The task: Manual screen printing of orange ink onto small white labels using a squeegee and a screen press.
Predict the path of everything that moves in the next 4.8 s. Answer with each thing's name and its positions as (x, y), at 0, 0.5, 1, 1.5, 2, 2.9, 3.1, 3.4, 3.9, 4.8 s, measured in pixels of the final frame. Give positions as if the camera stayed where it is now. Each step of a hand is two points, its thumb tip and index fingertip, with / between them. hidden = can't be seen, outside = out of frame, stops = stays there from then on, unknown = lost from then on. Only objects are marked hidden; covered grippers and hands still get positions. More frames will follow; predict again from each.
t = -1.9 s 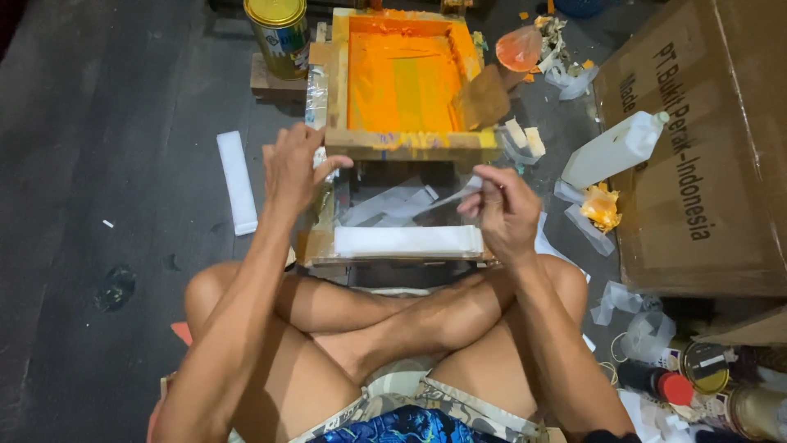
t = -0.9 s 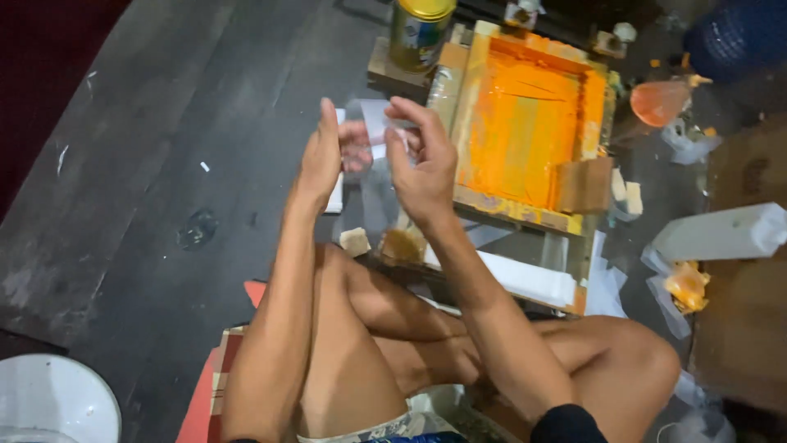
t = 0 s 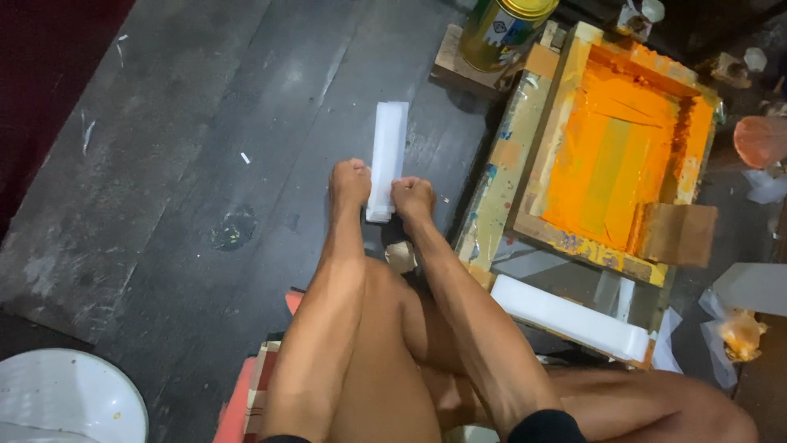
left hand: (361, 167)/(364, 167) (374, 175)/(373, 166) (374, 173)/(370, 163) (476, 208)/(480, 207) (532, 311)/(539, 292) (522, 285)/(519, 286) (514, 282)/(512, 278) (518, 276)/(512, 267) (520, 281)/(513, 268) (581, 293)/(571, 258)
right hand: (400, 182)/(397, 186) (396, 189)/(399, 172) (399, 184)/(398, 169) (563, 271)/(569, 250) (566, 321)/(574, 301) (559, 305)/(562, 290) (561, 309)/(562, 297) (568, 310)/(569, 295) (568, 302)/(566, 293) (678, 346)/(676, 335)

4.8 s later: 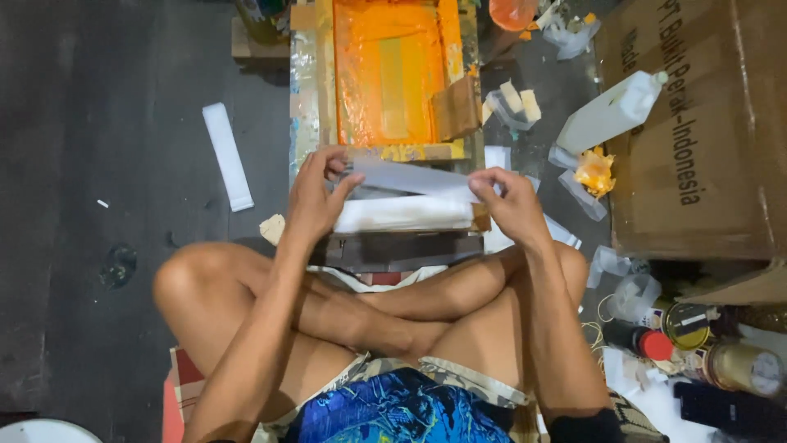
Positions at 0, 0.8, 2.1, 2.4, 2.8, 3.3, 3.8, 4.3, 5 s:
wooden screen frame with orange ink: (390, 71) (390, 71) (395, 29) (403, 7) outside outside outside (389, 29) (391, 53)
translucent white label strip: (412, 180) (402, 176) (408, 161) (408, 129) (399, 120) (392, 104) (392, 105) (393, 144) hidden
left hand: (364, 177)/(345, 154) (392, 232)/(393, 204) (343, 101)/(309, 77) (334, 54)/(308, 30) (320, 36)/outside (316, 38)/(287, 0) (316, 38)/outside (335, 124)/(314, 92) (349, 140)/(324, 124)
right hand: (472, 186)/(468, 178) (463, 187)/(456, 186) (459, 191)/(448, 184) (426, 159)/(425, 154) (406, 182)/(408, 169) (395, 168)/(393, 156) (398, 177)/(392, 157) (416, 190)/(404, 174) (452, 142)/(449, 120)

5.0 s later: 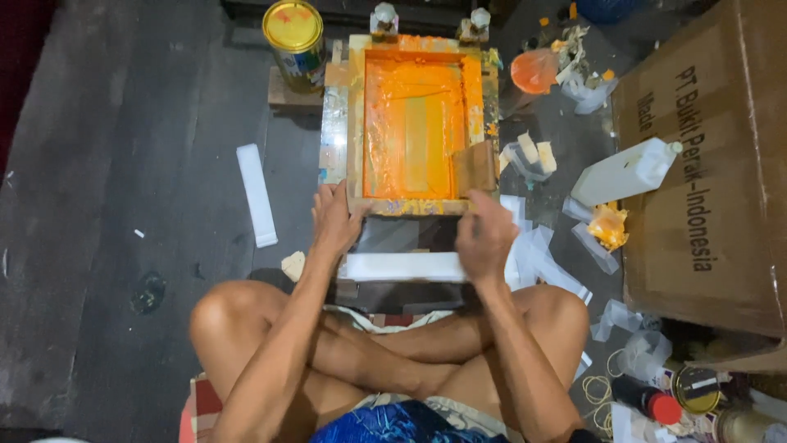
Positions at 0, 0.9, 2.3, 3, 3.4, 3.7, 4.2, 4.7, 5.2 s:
wooden squeegee: (475, 169) (387, 61) (375, 66) (374, 140) (377, 66) (366, 114) (390, 165) (381, 97) (380, 155)
left hand: (372, 199)/(349, 182) (361, 158)/(344, 151) (356, 151)/(342, 149) (352, 148)/(339, 148) (355, 150)/(341, 150) (353, 150)/(338, 150) (357, 158)/(342, 150) stops
right hand: (470, 211)/(468, 191) (411, 111)/(406, 106) (405, 118)/(408, 121) (418, 194)/(404, 184) (404, 115)/(406, 117) (408, 166)/(407, 168) (422, 202)/(413, 194) (407, 126)/(400, 123) (422, 192)/(407, 186)

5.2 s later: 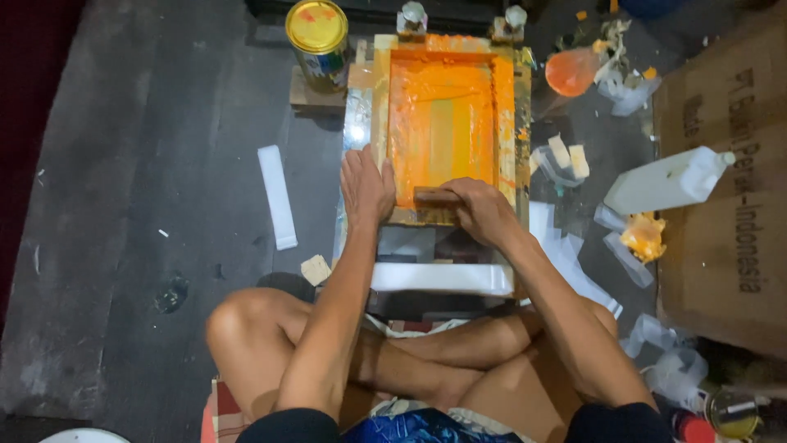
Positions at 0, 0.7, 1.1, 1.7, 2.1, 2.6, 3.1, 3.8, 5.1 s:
wooden squeegee: (438, 197) (443, 112) (438, 146) (440, 170) (440, 107) (440, 204) (448, 138) (437, 189) (435, 178)
right hand: (457, 202)/(441, 195) (459, 117)/(445, 114) (454, 154)/(443, 149) (463, 175)/(442, 165) (456, 114)/(442, 105) (460, 207)/(442, 198) (470, 151)/(454, 139) (457, 200)/(442, 185) (450, 178)/(436, 174)

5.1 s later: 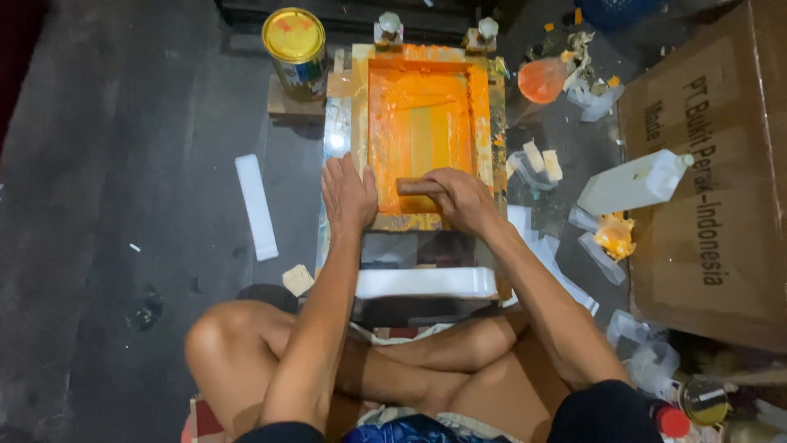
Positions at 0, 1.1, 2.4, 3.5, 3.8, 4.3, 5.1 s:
wooden screen frame with orange ink: (422, 138) (422, 138) (422, 138) (422, 138) (428, 140) (428, 136) (441, 92)
wooden squeegee: (422, 188) (423, 140) (418, 146) (484, 180) (494, 169) stops
left hand: (368, 167)/(354, 158) (369, 166)/(355, 158) (367, 167)/(353, 158) (368, 173)/(352, 163) (379, 214)/(357, 191) (382, 230)/(355, 194) (381, 148)/(345, 117)
right hand: (436, 188)/(422, 185) (443, 147)/(423, 136) (433, 149)/(419, 144) (479, 193)/(497, 190) (490, 206)/(507, 201) (526, 238)/(518, 228) (419, 262)/(421, 244)

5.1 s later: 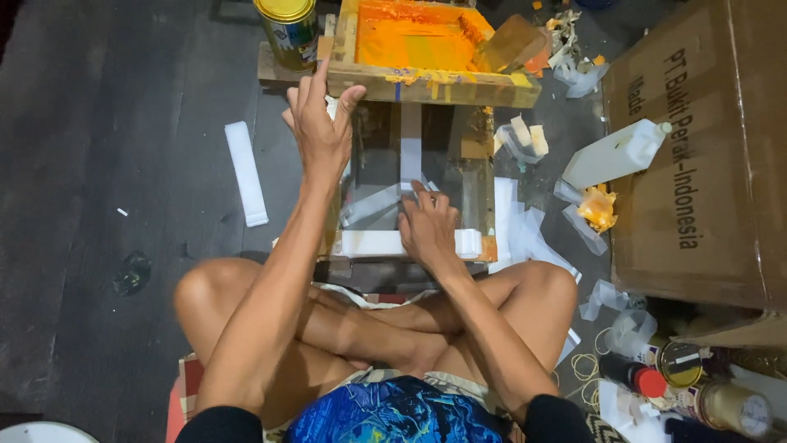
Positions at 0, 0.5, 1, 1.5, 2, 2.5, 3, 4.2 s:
wooden screen frame with orange ink: (424, 47) (429, 55) (416, 96) stops
translucent white label strip: (411, 145) (409, 158) (421, 218) (366, 202) (228, 153) (243, 163) (241, 167) (230, 161)
left hand: (364, 88)/(330, 58) (370, 100)/(334, 67) (373, 181)/(348, 146) (302, 159)/(286, 147) (229, 150)/(208, 138) (235, 174)/(239, 172) (241, 177)/(241, 179) (329, 190)/(332, 187)
right hand: (402, 217)/(404, 201) (416, 217)/(405, 205) (488, 192)/(467, 198) (421, 155)/(404, 152) (246, 195)/(233, 201) (269, 190)/(265, 171) (271, 192)/(266, 189) (395, 204)/(389, 193)

